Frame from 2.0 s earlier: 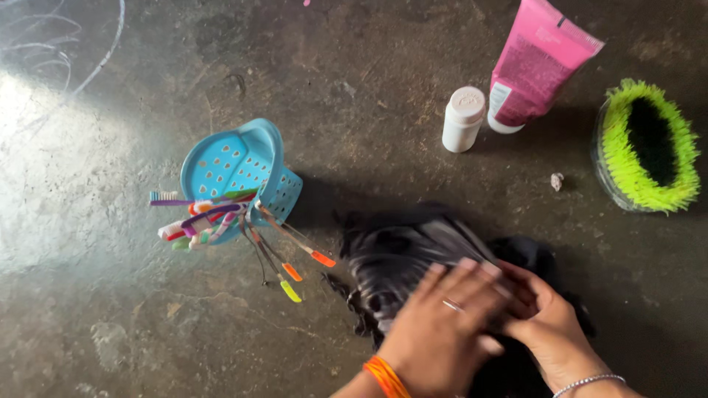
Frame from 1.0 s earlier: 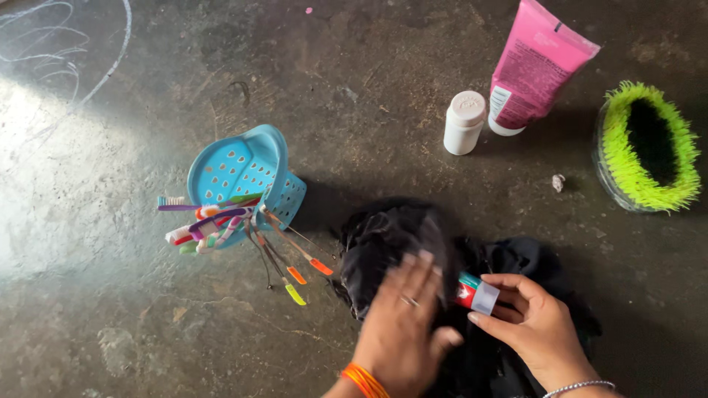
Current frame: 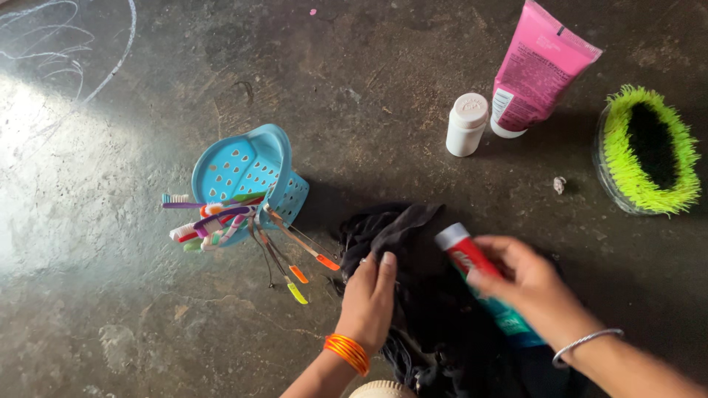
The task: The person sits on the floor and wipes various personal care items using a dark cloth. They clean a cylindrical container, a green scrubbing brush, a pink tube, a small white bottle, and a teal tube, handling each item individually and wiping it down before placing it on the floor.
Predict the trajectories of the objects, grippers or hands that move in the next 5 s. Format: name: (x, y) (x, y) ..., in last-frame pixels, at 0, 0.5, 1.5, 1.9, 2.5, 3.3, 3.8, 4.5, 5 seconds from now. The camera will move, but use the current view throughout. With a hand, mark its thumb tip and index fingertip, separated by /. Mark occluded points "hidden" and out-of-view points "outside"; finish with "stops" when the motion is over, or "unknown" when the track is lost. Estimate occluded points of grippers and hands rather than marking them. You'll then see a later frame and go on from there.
teal and red Closeup toothpaste tube: (490, 285) (476, 277) (481, 292) (479, 287) (472, 283) (474, 253) (457, 288) (539, 286) (452, 254)
dark cloth: (442, 304) (451, 306) (446, 324) (445, 326) (437, 302) (474, 299) (489, 283) (483, 288) (494, 311)
left hand: (390, 255)/(388, 257) (435, 259)/(440, 220) (418, 279)/(407, 259) (417, 272)/(404, 253) (431, 270)/(423, 245) (449, 243)/(433, 233) (442, 239)/(453, 253) (455, 243)/(448, 258) (522, 366)/(519, 313)
right hand: (477, 277)/(475, 242) (483, 312)/(483, 256) (487, 327)/(489, 261) (486, 325)/(490, 268) (468, 316)/(474, 258) (475, 305)/(487, 261) (491, 306)/(490, 266) (598, 250)/(601, 255) (500, 340)/(520, 317)

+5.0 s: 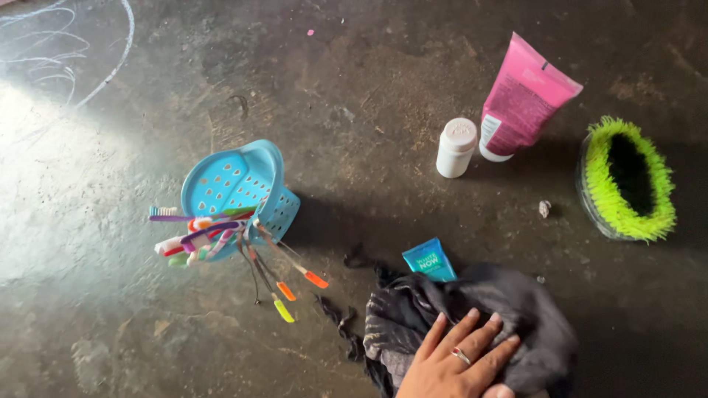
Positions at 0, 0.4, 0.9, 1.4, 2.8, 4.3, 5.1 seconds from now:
teal and red Closeup toothpaste tube: (434, 265) (455, 312) (457, 300) (440, 291) (446, 292) (451, 315) (513, 164)
dark cloth: (470, 321) (471, 307) (449, 309) (438, 332) (433, 333) (432, 283) (428, 287)
left hand: (495, 374)/(493, 323) (455, 316)/(454, 270) (434, 288)/(434, 242) (388, 311)/(375, 295) (373, 296)/(374, 256) (404, 309)/(415, 276) (398, 307)/(408, 293)
right hand: (478, 350)/(498, 328) (469, 352)/(476, 319) (477, 351)/(485, 320) (482, 331)/(488, 299) (480, 326)/(481, 285) (472, 324)/(461, 297) (507, 156)/(516, 137)

